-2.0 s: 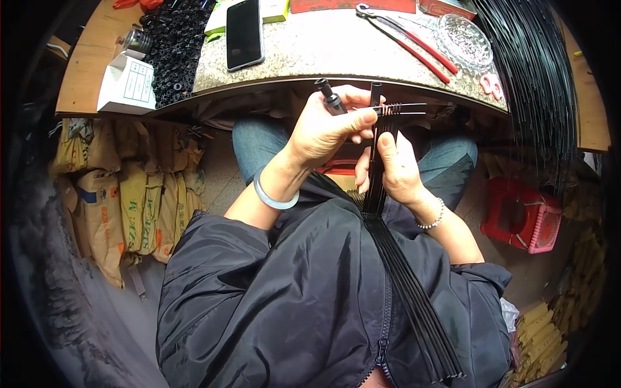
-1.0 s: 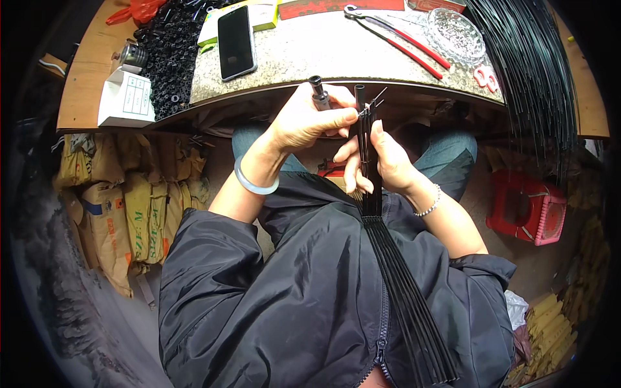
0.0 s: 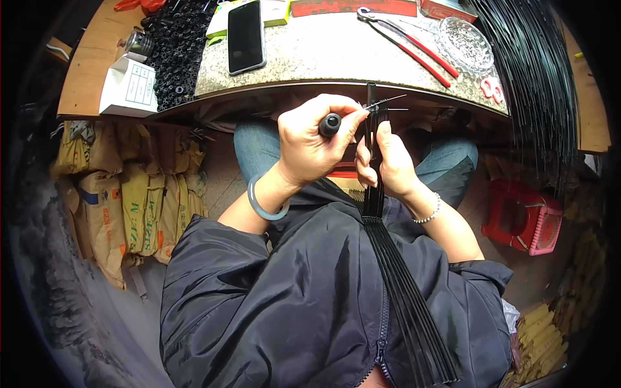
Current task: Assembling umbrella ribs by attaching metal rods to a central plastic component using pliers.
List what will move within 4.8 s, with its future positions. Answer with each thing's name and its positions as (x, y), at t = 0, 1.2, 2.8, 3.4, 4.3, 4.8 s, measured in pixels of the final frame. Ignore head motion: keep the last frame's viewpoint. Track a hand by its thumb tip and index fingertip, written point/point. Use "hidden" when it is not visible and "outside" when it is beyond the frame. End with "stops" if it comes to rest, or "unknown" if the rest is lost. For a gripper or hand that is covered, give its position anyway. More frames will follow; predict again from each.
bundle of black umbrella ribs: (376, 231) (376, 228) (377, 226) (376, 227) (390, 184) (380, 94)
black plastic umbrella runner: (330, 125) (367, 72) (367, 77) (382, 86) (418, 127) (378, 39)
left hand: (360, 119)/(356, 109) (368, 64)/(382, 70) (376, 95)/(378, 93) (380, 128)/(392, 98) (386, 150)/(397, 138) (313, 53)/(374, 50)
right hand: (386, 121)/(365, 161) (385, 121)/(363, 161) (386, 123)/(366, 163) (395, 128)/(373, 168) (418, 165)/(379, 187) (393, 83)/(364, 117)

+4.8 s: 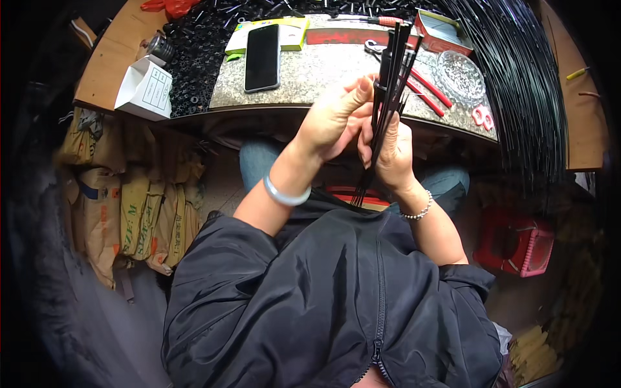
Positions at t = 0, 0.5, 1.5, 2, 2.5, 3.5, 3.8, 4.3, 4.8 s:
bundle of black umbrella ribs: (383, 121) (358, 119) (348, 118) (349, 116) (348, 116) (342, 116) (342, 114) stops
black plastic umbrella runner: (386, 73) (387, 87) (376, 79) (372, 76) (371, 79) (358, 77) (363, 78) (357, 75) (360, 74)
left hand: (331, 81)/(382, 83) (384, 117)/(383, 106) (378, 105)/(372, 88) (374, 106)/(372, 92) (371, 110)/(371, 95) (365, 109)/(360, 96) (366, 110)/(367, 91) (363, 103)/(360, 83) (363, 103)/(362, 89)
right hand: (396, 112)/(367, 141) (376, 125)/(377, 116) (377, 127)/(379, 118) (375, 121)/(371, 113) (374, 126)/(371, 115) (357, 127)/(360, 116) (360, 127)/(359, 114) (357, 120)/(361, 114) (361, 121)/(360, 117)

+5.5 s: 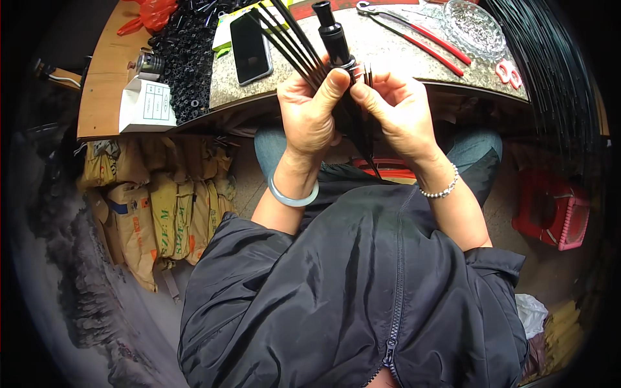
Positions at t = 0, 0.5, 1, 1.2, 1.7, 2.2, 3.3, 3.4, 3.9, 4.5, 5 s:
bundle of black umbrella ribs: (328, 85) (325, 82) (309, 82) (302, 84) (293, 89) (301, 89) (299, 86) (297, 83) (295, 88) (303, 96) (305, 95)
black plastic umbrella runner: (335, 42) (329, 38) (313, 47) (307, 47) (296, 53) (304, 51) (301, 52) (301, 50) (300, 50) (314, 53) (307, 52)
red-handled screwdriver: hidden hidden outside outside (474, 72) (372, 123) (379, 115) (367, 112) hidden hidden hidden
left hand: (341, 72)/(341, 58) (336, 65)/(335, 48) (323, 74)/(320, 58) (317, 77)/(317, 59) (312, 81)/(311, 62) (312, 84)/(313, 62) (311, 83)/(310, 62) (312, 82)/(311, 61) (312, 79)/(311, 60) (321, 91)/(321, 66) (326, 84)/(323, 60)
right hand: (355, 91)/(350, 86) (351, 88)/(350, 73) outside outside (537, 101)/(503, 61) (390, 197)/(419, 197) (383, 199)/(393, 182) (388, 233)/(377, 188) outside (335, 102)/(332, 104) (330, 99)/(326, 89)

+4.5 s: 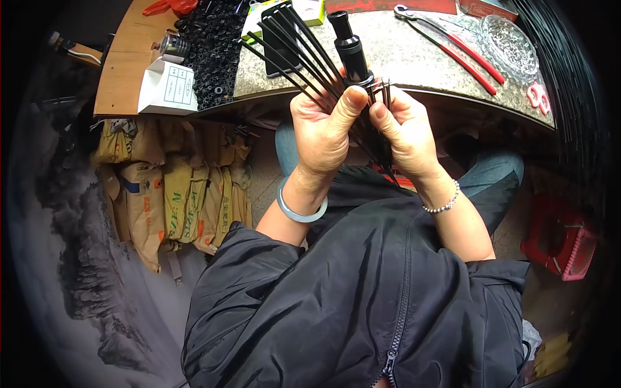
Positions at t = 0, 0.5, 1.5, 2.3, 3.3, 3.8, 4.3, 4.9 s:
bundle of black umbrella ribs: (335, 97) (337, 96) (338, 99) (338, 98) (334, 85) (321, 82) (323, 86) (331, 87)
black plastic umbrella runner: (350, 53) (344, 51) (350, 53) (340, 57) (321, 37) (314, 49) (317, 47) (339, 57)
left hand: (355, 94)/(357, 68) (361, 87)/(360, 62) (359, 95)/(361, 63) (358, 93)/(356, 60) (311, 72)/(350, 36) (377, 61)/(392, 46) (377, 56)/(384, 48) (383, 67)/(386, 56)
right hand: (367, 106)/(364, 108) (362, 103)/(358, 92) (378, 106)/(374, 101) (370, 109)/(374, 100) (356, 125)/(357, 96) (370, 159)/(404, 69) (376, 119)/(379, 106) (384, 105)/(388, 97)

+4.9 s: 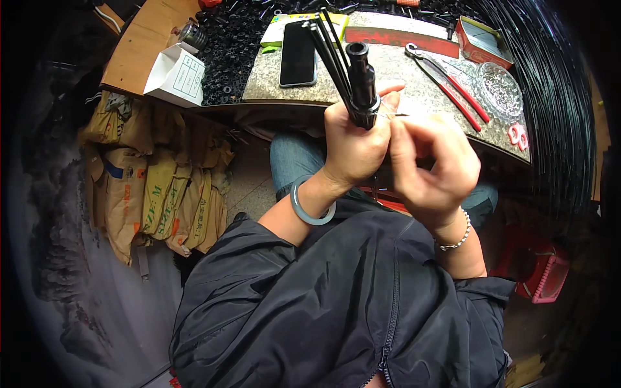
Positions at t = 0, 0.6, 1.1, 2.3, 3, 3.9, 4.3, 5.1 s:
bundle of black umbrella ribs: (353, 107) (321, 91) (336, 86) (350, 102) (369, 106) (379, 115) (379, 115) (355, 99)
black plastic umbrella runner: (362, 82) (317, 73) (339, 57) (360, 75) (392, 80) (397, 87) (394, 85) (367, 63)
red-handled pliers: (446, 82) (439, 78) (442, 128) (425, 174) (454, 151) (453, 89) (458, 90) (461, 111)
left hand: (397, 98)/(401, 90) (373, 88)/(374, 75) (374, 79)/(377, 67) (394, 103)/(405, 91) (391, 113)/(404, 98) (418, 139)/(430, 112) (419, 135)/(428, 116) (398, 93)/(410, 82)
right hand: (396, 129)/(403, 123) (443, 93)/(455, 92) (461, 163)/(465, 142) (442, 225)/(428, 195) (462, 174)/(471, 165) (402, 140)/(409, 127) (407, 135)/(413, 118) (447, 149)/(458, 133)

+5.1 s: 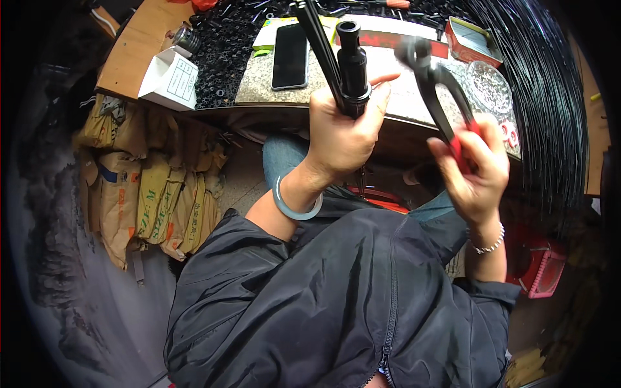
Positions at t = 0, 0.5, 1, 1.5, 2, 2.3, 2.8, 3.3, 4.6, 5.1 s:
bundle of black umbrella ribs: (342, 101) (350, 100) (356, 111) (354, 112) (353, 108) (360, 109) (345, 103) (366, 110) (357, 113) (354, 113)
black plastic umbrella runner: (353, 66) (364, 66) (373, 81) (373, 84) (369, 80) (379, 83) (355, 83) (383, 84) (370, 90) (366, 90)
red-handled pliers: (446, 109) (453, 133) (432, 184) (429, 167) (426, 160) (429, 164) (476, 74) (495, 72) (405, 230) (402, 228)
left hand: (384, 93)/(394, 83) (387, 93)/(399, 78) (400, 111)/(411, 96) (393, 112)/(405, 110) (392, 108)/(404, 99) (397, 117)/(410, 103) (393, 105)/(404, 91) (409, 108)/(422, 100) (413, 123)/(423, 102) (409, 117)/(419, 104)
right hand: (433, 146)/(443, 130) (471, 156)/(484, 146) (446, 261)/(432, 223) (445, 204)/(441, 165) (437, 198)/(427, 150) (435, 185)/(431, 199) (487, 91)/(495, 90) (494, 85)/(493, 78) (382, 139)/(403, 127) (379, 138)/(399, 126)

